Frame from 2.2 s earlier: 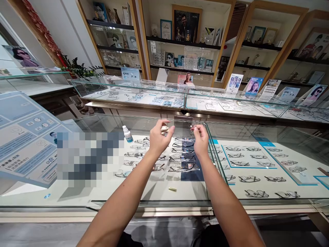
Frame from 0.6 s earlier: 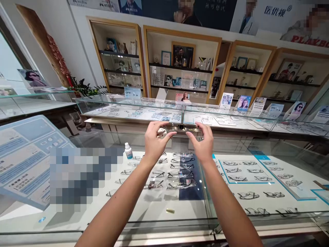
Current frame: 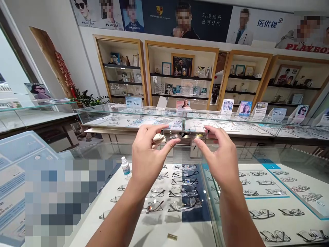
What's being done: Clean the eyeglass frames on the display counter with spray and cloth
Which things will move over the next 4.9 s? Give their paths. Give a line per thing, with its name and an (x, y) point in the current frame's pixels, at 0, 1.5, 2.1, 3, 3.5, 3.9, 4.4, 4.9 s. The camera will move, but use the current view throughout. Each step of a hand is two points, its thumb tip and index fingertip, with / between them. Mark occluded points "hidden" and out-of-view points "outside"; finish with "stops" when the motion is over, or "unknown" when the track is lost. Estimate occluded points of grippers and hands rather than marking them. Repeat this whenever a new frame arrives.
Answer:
right hand: (197, 138)/(202, 127) (199, 139)/(206, 130) (199, 140)/(206, 129) (201, 138)/(206, 124) (211, 129)/(205, 129) (206, 130)/(201, 133) (209, 130)/(205, 127) (211, 131)/(207, 130)

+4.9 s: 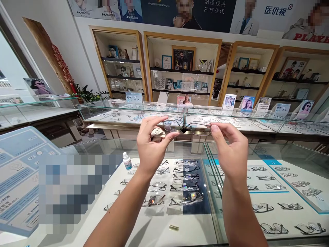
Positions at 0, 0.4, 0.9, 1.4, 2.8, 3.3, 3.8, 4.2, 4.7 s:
thin dark-framed eyeglasses: (187, 127) (187, 127) (184, 133) (184, 134) (166, 145) outside (156, 193) (163, 183) (162, 173)
cream cleaning cloth: (157, 133) (162, 132) (169, 138) (166, 136) (160, 155) (139, 195) (150, 173) hidden hidden
left hand: (178, 130)/(168, 118) (179, 133)/(173, 122) (181, 140)/(180, 128) (182, 138)/(175, 123) (177, 148)/(176, 147) (159, 190)/(157, 188) (147, 179)/(150, 176) (153, 178)/(157, 175) (153, 179)/(156, 177)
right hand: (214, 127)/(210, 126) (210, 124)/(207, 124) (192, 137)/(190, 141) (196, 135)/(193, 139) (178, 147)/(174, 146) (170, 198)/(165, 189) (211, 179)/(212, 171) stops

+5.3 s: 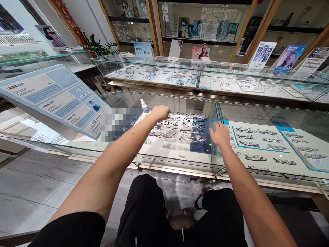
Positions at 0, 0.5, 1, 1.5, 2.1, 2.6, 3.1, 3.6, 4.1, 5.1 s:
clear-framed eyeglasses with tag: hidden (176, 104) (198, 107) (199, 107) (201, 103) (198, 105) (201, 105) (191, 108) (192, 108) (213, 102)
cream cleaning cloth: hidden (167, 101) (187, 110) (188, 110) (186, 110) (187, 110) (186, 109) (174, 103) (176, 104) (172, 110)
left hand: (168, 118)/(169, 116) (175, 106)/(173, 107) (198, 110)/(194, 111) (199, 112)/(194, 113) (195, 112)/(191, 113) (196, 110)/(193, 112) (195, 109)/(192, 111) (183, 98)/(178, 102) (185, 100)/(181, 103) (175, 110)/(177, 100)
right hand: (212, 128)/(215, 123) (212, 127)/(213, 123) (200, 111)/(200, 111) (198, 114)/(200, 115) (212, 107)/(214, 98) (206, 110)/(211, 97) (201, 113)/(197, 107) (202, 113)/(201, 107) (201, 115)/(199, 109) (205, 113)/(203, 110)

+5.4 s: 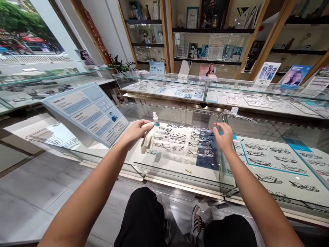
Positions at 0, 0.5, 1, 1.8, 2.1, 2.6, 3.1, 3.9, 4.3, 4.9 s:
clear-framed eyeglasses with tag: (220, 121) (220, 122) (220, 121) (217, 118) (215, 120) (207, 122) (212, 121) (216, 121) (219, 120) (219, 121)
cream cleaning cloth: (149, 135) (142, 138) stops
small white spray bottle: (156, 119) (156, 119) (155, 118) (192, 117) (193, 122) (198, 126) (202, 127) (191, 116) (155, 110) (151, 117)
right hand: (215, 128)/(214, 126) (215, 129)/(214, 127) (216, 128)/(214, 126) (214, 125)/(210, 126) (212, 126)/(209, 129) (209, 129)/(205, 133) (213, 126)/(209, 130) (218, 123)/(214, 126) stops

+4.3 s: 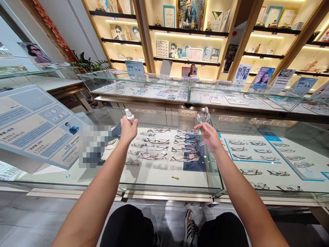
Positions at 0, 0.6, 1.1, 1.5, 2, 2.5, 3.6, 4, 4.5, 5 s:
clear-framed eyeglasses with tag: (201, 123) (201, 124) (201, 126) (202, 126) (203, 127) (203, 126) (211, 121) (212, 119) (202, 128) (197, 126)
cream cleaning cloth: (110, 149) (110, 149) (110, 149) (113, 154) (116, 144) (121, 130) (198, 130) (198, 130) (192, 121) (196, 124)
small white spray bottle: (130, 117) (126, 125) stops
left hand: (137, 121)/(135, 118) (132, 128)/(128, 125) (128, 127)/(120, 120) (120, 145)/(113, 143) unknown
right hand: (203, 125)/(199, 128) (202, 126)/(199, 128) (202, 127)/(200, 129) (203, 127)/(200, 129) (204, 128)/(200, 130) (204, 128)/(199, 130) (213, 120)/(207, 122) (213, 120)/(208, 122) (203, 125)/(199, 128) (197, 128)/(193, 133)

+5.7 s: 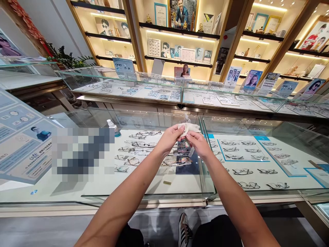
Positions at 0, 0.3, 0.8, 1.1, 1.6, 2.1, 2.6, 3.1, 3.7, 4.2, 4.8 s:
clear-framed eyeglasses with tag: (186, 131) (185, 133) (184, 136) (182, 134) (189, 132) (195, 124) (194, 125) stops
cream cleaning cloth: (190, 128) (191, 129) (188, 125) (187, 129) (184, 126) (191, 137) (191, 141) (193, 141) (192, 143) stops
left hand: (187, 127)/(185, 132) (189, 129)/(186, 130) (186, 130)/(187, 126) (183, 122)/(184, 128) (178, 119)/(182, 122) (190, 131)/(190, 140) (197, 139)/(194, 140) (192, 133)/(194, 136) (192, 132)/(192, 138) (194, 133)/(190, 139) (191, 130)/(190, 138)
right hand: (186, 135)/(182, 139) (186, 135)/(181, 139) (187, 134)/(184, 140) (184, 137)/(180, 141) (194, 131)/(190, 136) (198, 126)/(193, 129) (194, 128)/(189, 131) stops

